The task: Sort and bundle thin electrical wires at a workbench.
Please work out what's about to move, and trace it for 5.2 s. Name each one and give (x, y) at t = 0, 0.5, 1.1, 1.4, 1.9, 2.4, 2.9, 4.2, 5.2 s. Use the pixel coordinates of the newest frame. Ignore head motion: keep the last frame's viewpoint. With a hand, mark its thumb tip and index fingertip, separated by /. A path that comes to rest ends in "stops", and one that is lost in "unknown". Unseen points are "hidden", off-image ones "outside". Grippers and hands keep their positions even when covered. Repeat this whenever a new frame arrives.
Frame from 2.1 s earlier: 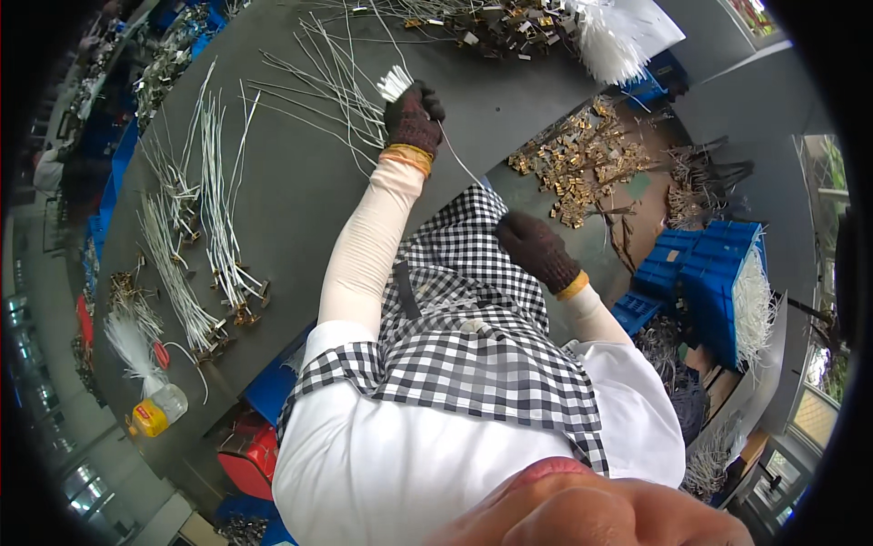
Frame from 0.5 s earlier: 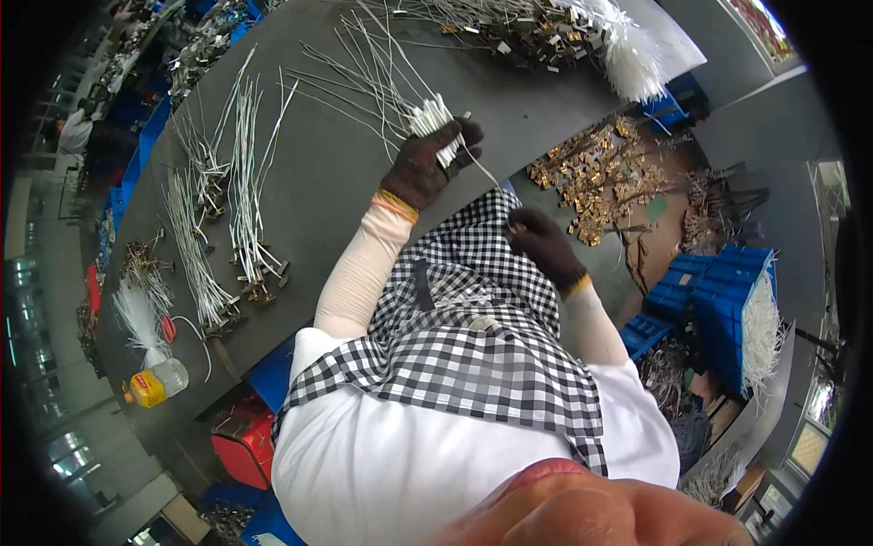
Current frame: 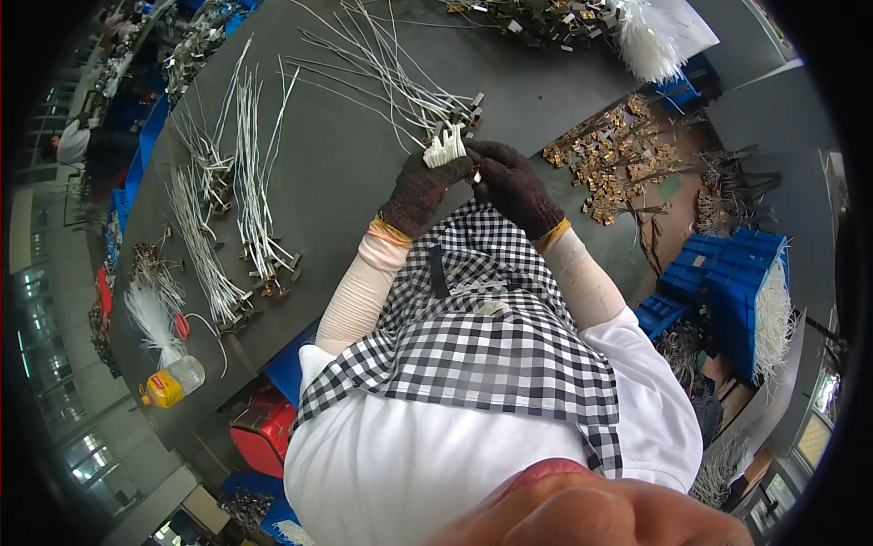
bunch of short white sleeves: (445, 147) (417, 128) (389, 120) (466, 106) (522, 131) (480, 72) (455, 61) (447, 115) (540, 138)
thin white wire with metal terminal: (409, 75) (400, 91) hidden hidden hidden hidden hidden hidden hidden
thin white wire with metal terminal: hidden hidden hidden (513, 38) (537, 122) (553, 188) (546, 183) (407, 67) hidden
left hand: (467, 182)/(476, 158) (434, 134)/(435, 136) (414, 123)/(423, 128) (488, 120)/(494, 124) (543, 159)/(549, 145) (519, 90)/(519, 82) (472, 60)/(482, 60) (467, 151)/(464, 118) (561, 154)/(564, 148)
right hand: (478, 180)/(463, 154) (465, 134)/(458, 128) (521, 44)/(513, 25) (563, 114)/(566, 104) (554, 226)/(550, 228) (583, 329)/(579, 330) (590, 327)/(586, 327) (482, 125)/(479, 110) (605, 251)/(600, 257)

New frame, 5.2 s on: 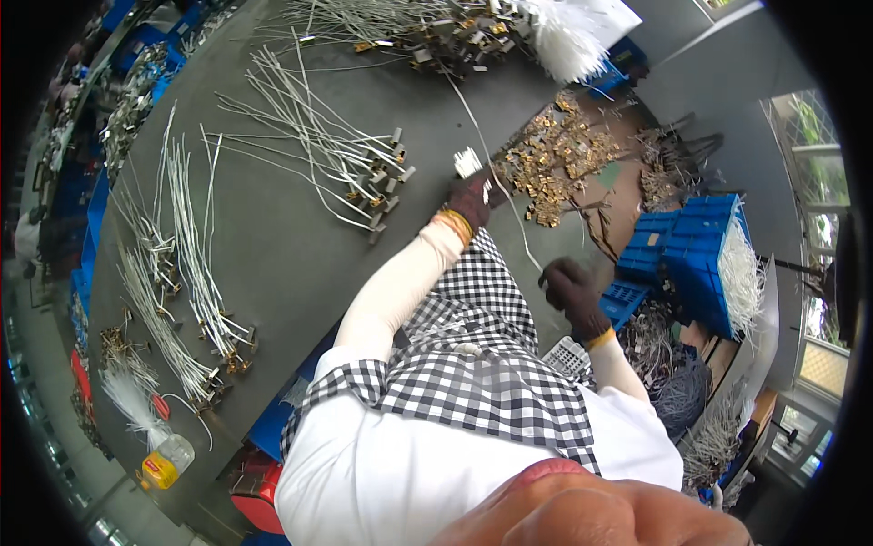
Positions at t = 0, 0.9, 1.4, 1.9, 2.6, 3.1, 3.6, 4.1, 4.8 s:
bunch of short white sleeves: (469, 167) (356, 98) (422, 173) (382, 167) (331, 169) (427, 146) (484, 124) (376, 91) (452, 178)
thin white wire with metal terminal: (496, 177) (467, 211) (390, 127) (349, 127) hidden hidden hidden hidden hidden
thin white wire with metal terminal: hidden hidden hidden hidden hidden (486, 72) (539, 216) (500, 203) (427, 113)
left hand: (493, 178)/(495, 171) (368, 92)/(381, 89) (451, 203)/(451, 175) (404, 165)/(407, 164) (355, 167)/(362, 169) (447, 153)/(452, 153) (517, 147)/(518, 133) (391, 84)/(400, 79) (465, 214)/(490, 193)
right hand: (551, 270)/(547, 276) (566, 326)/(564, 334) (478, 219)/(475, 223) (436, 227)/(441, 206) (475, 75)/(491, 58) (512, 117)/(507, 122) (560, 344)/(550, 342) (561, 339)/(549, 339) (480, 225)/(474, 215)

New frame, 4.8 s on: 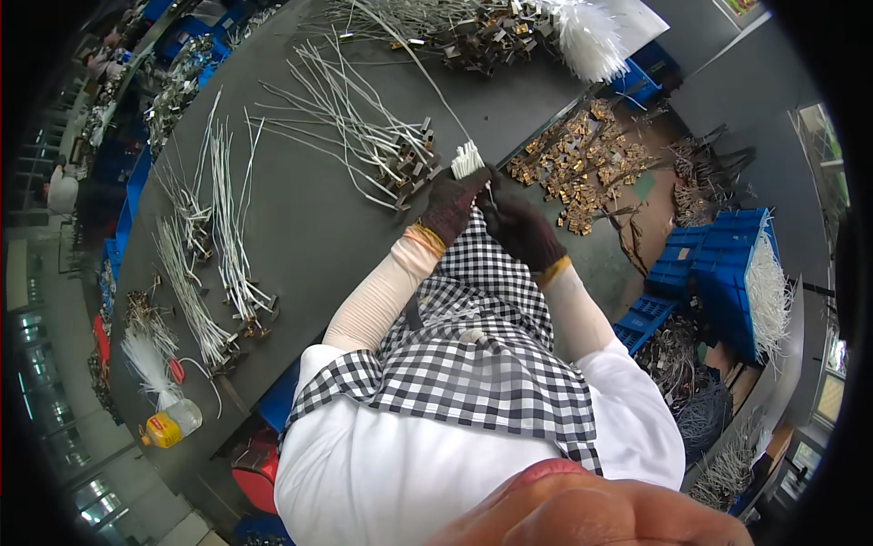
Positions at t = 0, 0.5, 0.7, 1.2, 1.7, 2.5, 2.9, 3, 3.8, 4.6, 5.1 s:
bunch of short white sleeves: (467, 162) (424, 145) (436, 156) (371, 146) (474, 130) (381, 88) (420, 122) (439, 149) (408, 153) (389, 143) (488, 143)
thin white wire with metal terminal: (443, 102) (414, 109) (413, 104) hidden hidden hidden hidden hidden hidden hidden hidden
thin white wire with metal terminal: hidden hidden hidden hidden (527, 151) (496, 193) (463, 153) (426, 120) (366, 110) hidden hidden
left hand: (480, 198)/(503, 178) (451, 177)/(461, 155) (461, 179)/(461, 159) (392, 147)/(397, 152) (495, 135)/(496, 137) (399, 82)/(413, 80) (453, 145)/(454, 128) (465, 164)/(472, 161) (425, 176)/(441, 163) (414, 145)/(423, 145) (511, 158)/(512, 150)
right hand: (495, 211)/(490, 201) (481, 201)/(471, 195) (468, 173)/(456, 170) (485, 82)/(489, 68) (561, 247)/(557, 244) (567, 330)/(563, 332) (538, 284)/(532, 278) (504, 236)/(501, 223) (439, 175)/(436, 164) (482, 98)/(489, 87) (551, 261)/(550, 257)

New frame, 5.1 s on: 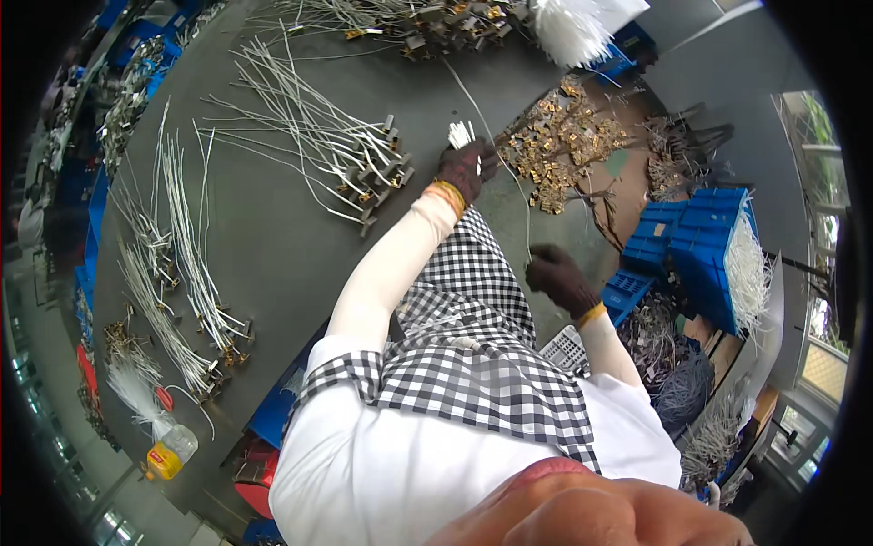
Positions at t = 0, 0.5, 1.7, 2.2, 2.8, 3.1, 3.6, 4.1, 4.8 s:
bunch of short white sleeves: (462, 138) (391, 89) (381, 176) (383, 176) (313, 202) (333, 183) (218, 194) (159, 229) (231, 202)
bundle of sleeved wires with metal terminals: (321, 139) (321, 139) (321, 139) (321, 139) (321, 139) (302, 152) (215, 178) (176, 201) (177, 183)
thin white wire with metal terminal: (501, 157) (500, 210) (398, 105) (351, 127) hidden hidden hidden hidden hidden
left hand: (487, 154)/(488, 144) (407, 86)/(416, 82) (412, 181)/(417, 177) (423, 189)/(428, 178) (326, 197)/(325, 201) (342, 181)/(335, 178) (220, 191)/(221, 192) (172, 224)/(172, 226) (368, 211)/(366, 195)
right hand: (532, 263)/(530, 257) (550, 336)/(546, 330) (445, 223)/(438, 227) (445, 230)/(438, 205) (392, 114)/(404, 96) (354, 149)/(362, 142) (236, 170)/(249, 163) (193, 184)/(201, 179) (309, 218)/(297, 213)

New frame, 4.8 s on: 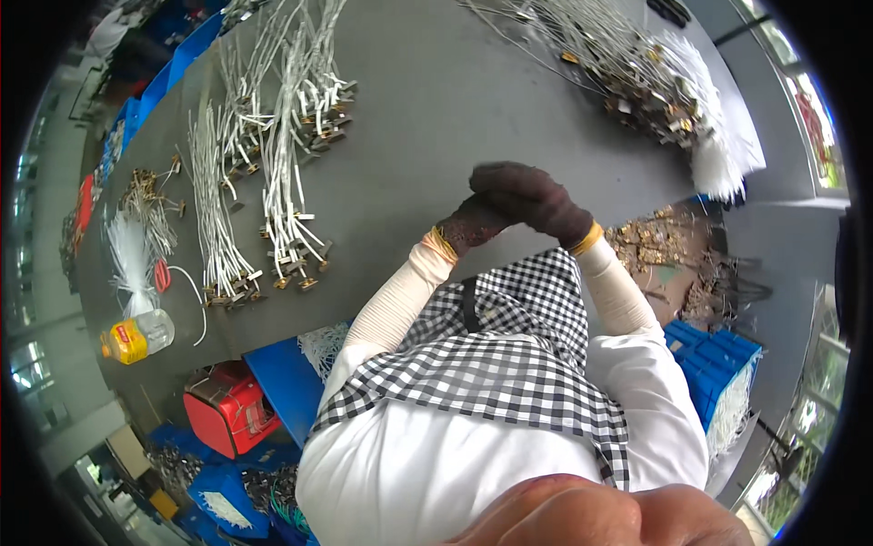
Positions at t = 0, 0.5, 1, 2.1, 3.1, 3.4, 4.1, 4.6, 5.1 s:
bunch of short white sleeves: (387, 129) (509, 170) hidden (475, 166) (547, 157) (539, 138) (471, 112) (478, 99) (489, 110)
thin white wire with metal terminal: hidden hidden hidden hidden (588, 203) (620, 200) (549, 238) (556, 258) (546, 235)
left hand: (518, 220)/(523, 205) (519, 156)/(530, 149) (536, 221)/(551, 215) (494, 169)/(502, 174) (564, 158)/(568, 159) (559, 142)/(558, 141) (490, 111)/(491, 109) (498, 102)/(504, 101) (509, 119)/(519, 117)
right hand: (492, 200)/(480, 188) (582, 175)/(584, 151) (526, 203)/(513, 172) outside/(502, 0) (606, 327)/(598, 326) (616, 308)/(611, 303) (595, 336)/(591, 332) (604, 359)/(599, 359) (602, 348)/(595, 349)

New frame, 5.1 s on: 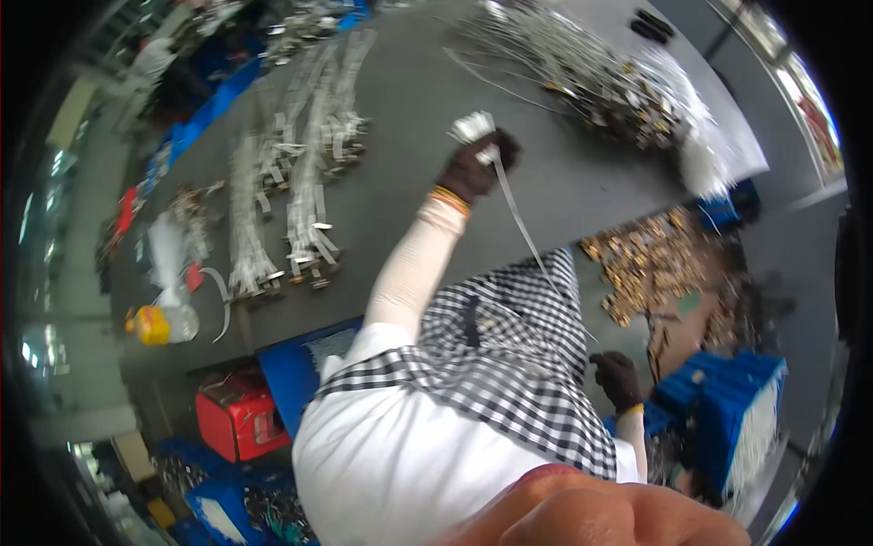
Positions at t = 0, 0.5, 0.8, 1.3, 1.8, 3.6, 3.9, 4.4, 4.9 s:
bunch of short white sleeves: (473, 131) (500, 205) (482, 195) (469, 189) (507, 184) (490, 142) (445, 101) (444, 93) (482, 118)
thin white wire with metal terminal: (524, 232) (469, 121) (457, 135) (474, 123) stops
thin white wire with metal terminal: hidden hidden hidden hidden (580, 106) (526, 180) (539, 207) (547, 205) (547, 181)
left hand: (490, 137)/(499, 135) (519, 213)/(527, 205) (514, 216)/(519, 201) (492, 194)/(493, 198) (527, 192)/(529, 193) (519, 155)/(517, 151) (462, 99)/(463, 98) (461, 93)/(464, 88) (497, 118)/(509, 118)
right hand: (601, 359)/(594, 361) (542, 262)/(536, 242) (523, 237)/(530, 213) (562, 189)/(586, 171) (622, 156)/(629, 158) (574, 285)/(564, 273) (589, 348)/(584, 335) (596, 360)/(592, 348) (584, 338)/(579, 325)

